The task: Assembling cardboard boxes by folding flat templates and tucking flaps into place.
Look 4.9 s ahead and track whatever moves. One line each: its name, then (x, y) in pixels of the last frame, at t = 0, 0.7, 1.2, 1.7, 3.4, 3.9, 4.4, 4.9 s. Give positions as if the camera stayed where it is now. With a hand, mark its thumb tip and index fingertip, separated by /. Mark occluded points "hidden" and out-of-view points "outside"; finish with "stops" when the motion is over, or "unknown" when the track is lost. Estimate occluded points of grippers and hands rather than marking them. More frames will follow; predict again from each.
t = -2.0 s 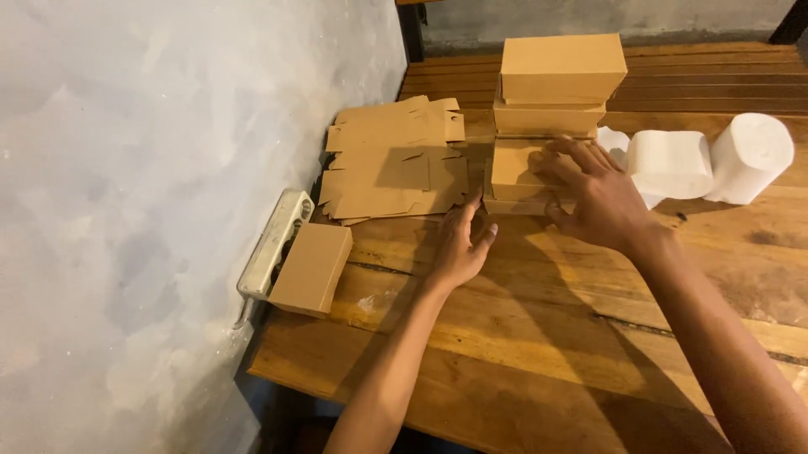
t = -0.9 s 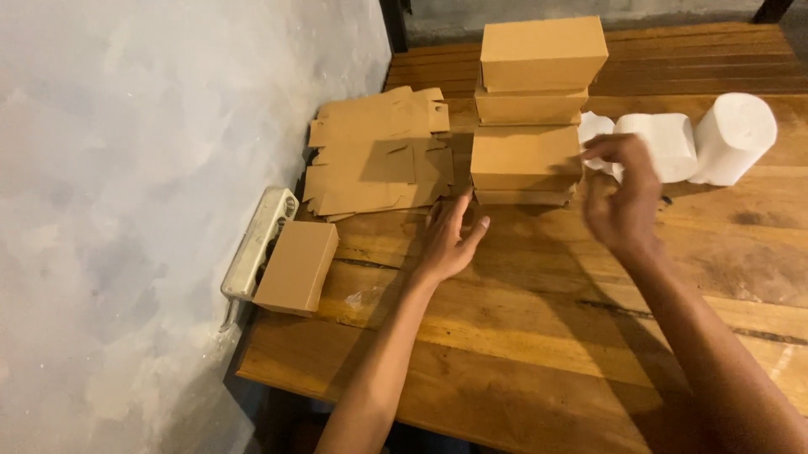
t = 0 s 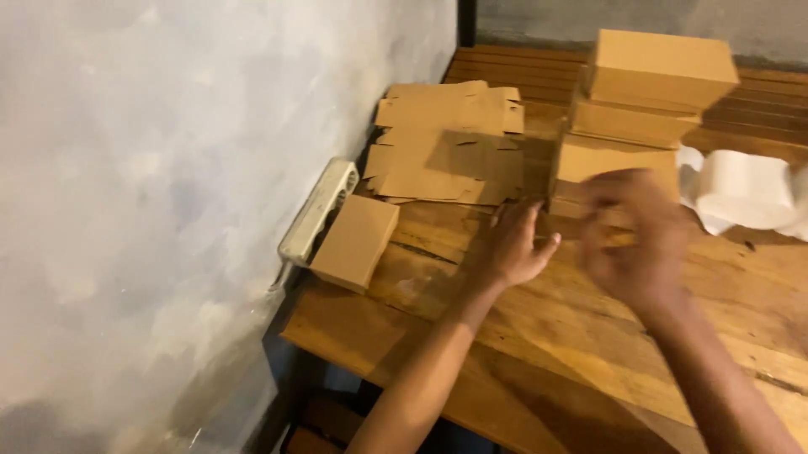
flat cardboard box template: (444, 144) (450, 127) (439, 105) (705, 168) (696, 362) (666, 334) (666, 339) (658, 340)
left hand: (559, 238)/(542, 201) (518, 221)/(507, 207) (527, 211)/(518, 197) (487, 205)/(484, 190) (681, 443)/(694, 344) (655, 408)/(664, 316) (680, 394)/(659, 307) (689, 416)/(707, 340)
right hand: (599, 202)/(581, 194) (441, 189)/(442, 180) (439, 125)/(434, 120) outside unknown

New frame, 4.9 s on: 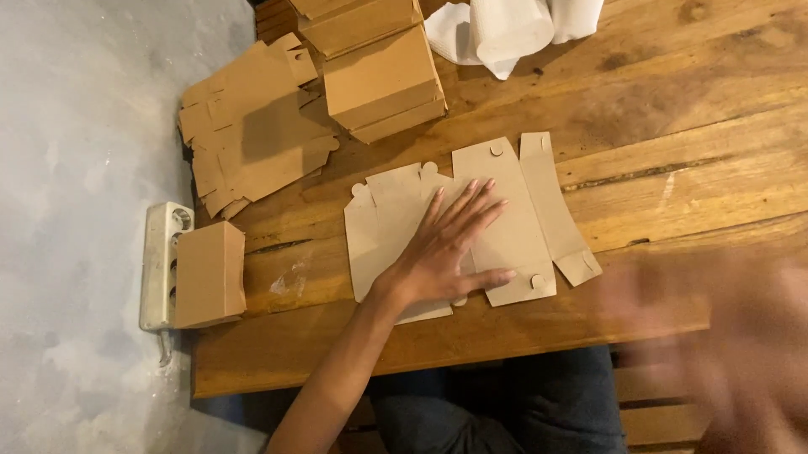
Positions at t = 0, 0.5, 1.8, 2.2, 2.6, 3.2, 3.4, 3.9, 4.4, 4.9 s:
flat cardboard box template: (465, 230) (452, 243) (410, 269) stops
left hand: (511, 280)/(508, 203) (504, 276)/(502, 211) (483, 312)/(460, 191) (486, 290)/(461, 196) (480, 285)/(461, 194) (475, 275)/(461, 193) stops
right hand: (664, 227)/(617, 189) (564, 244)/(557, 214) (498, 301)/(486, 236) (473, 216)/(478, 155) (472, 228)/(480, 171) (497, 294)/(501, 226) (489, 262)/(494, 197) (472, 197)/(488, 145) (489, 278)/(503, 212) (488, 272)/(509, 199)

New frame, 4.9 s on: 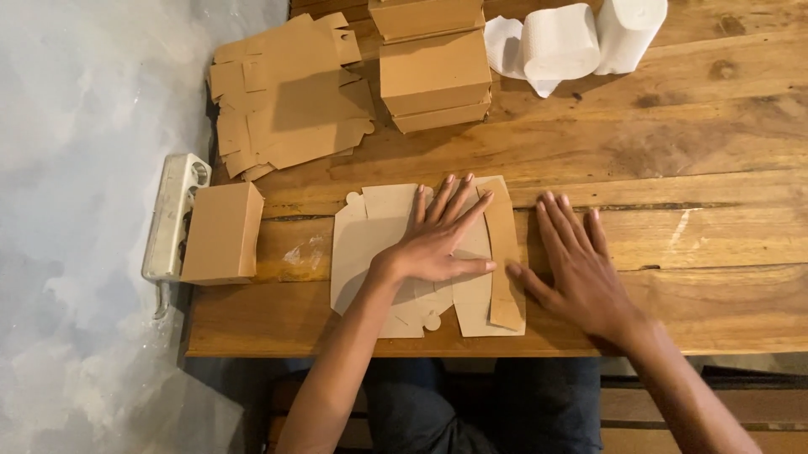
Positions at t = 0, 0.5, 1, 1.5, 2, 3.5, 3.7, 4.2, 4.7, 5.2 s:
flat cardboard box template: (429, 257) (429, 258) (428, 259) (431, 258) (429, 258) (427, 265) (427, 262) (426, 263) (437, 264) (459, 264)
left hand: (496, 272)/(490, 196) (497, 272)/(489, 195) (496, 272)/(490, 195) (495, 273)/(491, 194) (496, 271)/(490, 196) (492, 256)/(489, 205) (491, 256)/(489, 205) (491, 251)/(488, 202) (418, 275)/(408, 226) (316, 329)/(309, 310)
right hand: (508, 271)/(537, 206) (507, 209)/(543, 150) (510, 296)/(552, 212) (503, 267)/(546, 189) (503, 209)/(544, 143) (498, 206)/(515, 156) (499, 236)/(515, 182) (510, 290)/(518, 223) (527, 270)/(518, 260) (570, 254)/(604, 272)

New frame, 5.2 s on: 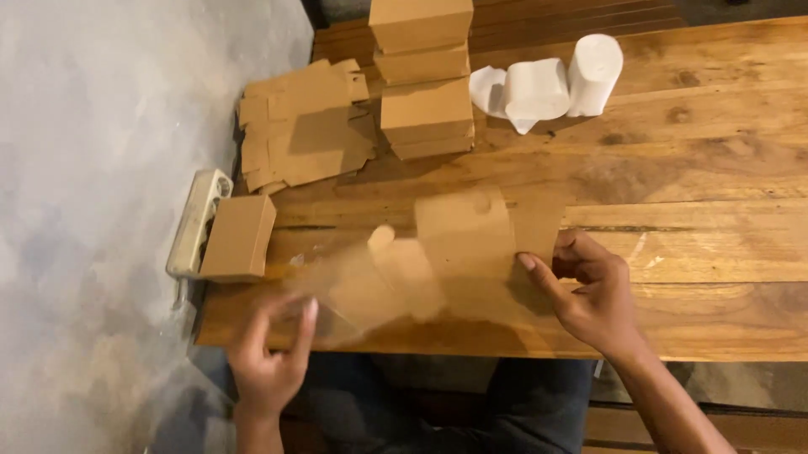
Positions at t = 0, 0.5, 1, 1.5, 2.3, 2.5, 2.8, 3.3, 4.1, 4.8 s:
flat cardboard box template: (436, 265) (440, 296) (417, 285) stops
left hand: (312, 309)/(308, 293) (491, 332)/(467, 263) (486, 317)/(478, 253) (481, 318)/(482, 267) (477, 306)/(478, 258) stops
right hand: (526, 258)/(554, 273) (521, 280)/(519, 261) (492, 323)/(487, 307) (483, 298)/(487, 243) (485, 307)/(497, 247) (489, 326)/(498, 267) (484, 284)/(496, 227) (481, 262)/(500, 209) (489, 268)/(511, 208) (479, 305)/(509, 246)

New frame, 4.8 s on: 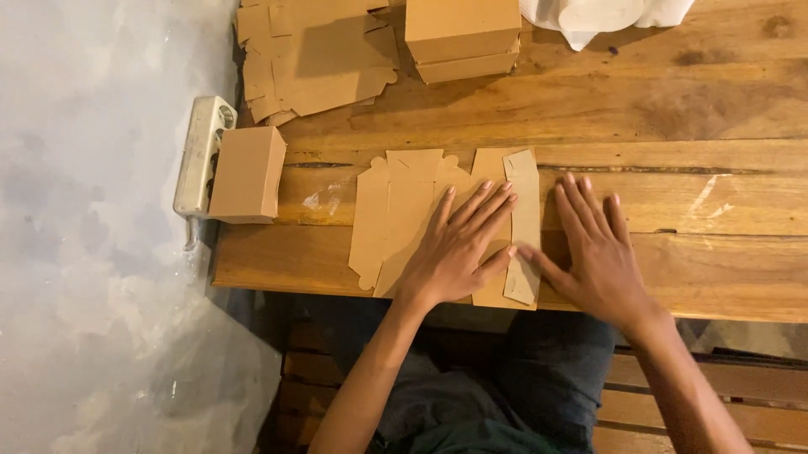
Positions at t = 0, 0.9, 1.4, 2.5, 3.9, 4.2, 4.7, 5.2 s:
flat cardboard box template: (446, 227) (447, 227) (448, 227) (465, 236) (489, 183) (486, 187) stops
left hand: (512, 250)/(518, 198) (512, 249)/(518, 198) (498, 230)/(500, 192) (507, 264)/(495, 206) (458, 246)/(447, 205) (405, 221)/(404, 203) (532, 313)/(510, 256) (533, 311)/(521, 261)
right hand: (516, 252)/(554, 187) (527, 180)/(559, 130) (538, 264)/(513, 207) (553, 296)/(573, 270) (530, 279)/(531, 263) (530, 280)/(530, 263) (534, 276)/(577, 203) (542, 248)/(581, 206)

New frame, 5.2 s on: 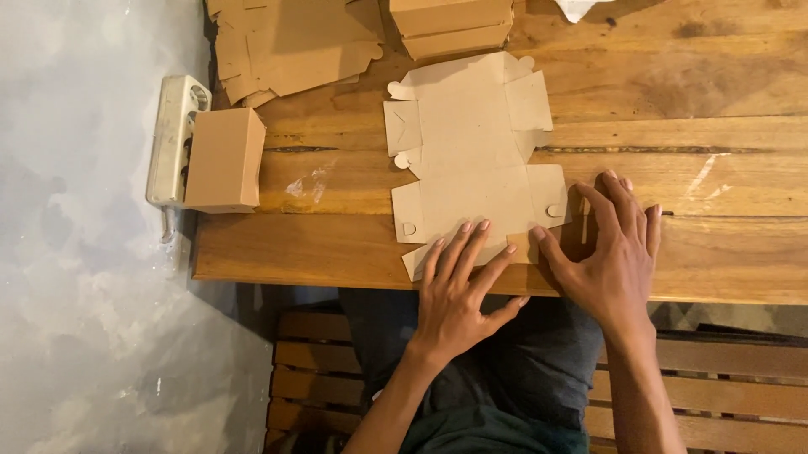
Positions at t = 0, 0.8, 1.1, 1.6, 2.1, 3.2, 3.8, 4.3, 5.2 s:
left hand: (526, 297)/(514, 246) (528, 297)/(514, 245) (527, 298)/(514, 247) (527, 298)/(515, 246) (527, 298)/(515, 246) (527, 298)/(514, 246) (527, 298)/(514, 246) (513, 300)/(499, 256) (429, 266)/(435, 248)
right hand: (536, 232)/(576, 187) (533, 245)/(579, 186) (534, 234)/(579, 188) (534, 261)/(574, 188) (533, 232)/(582, 187) (533, 231)/(581, 188) (530, 259)/(578, 187) (534, 236)/(579, 192) (501, 273)/(448, 250)

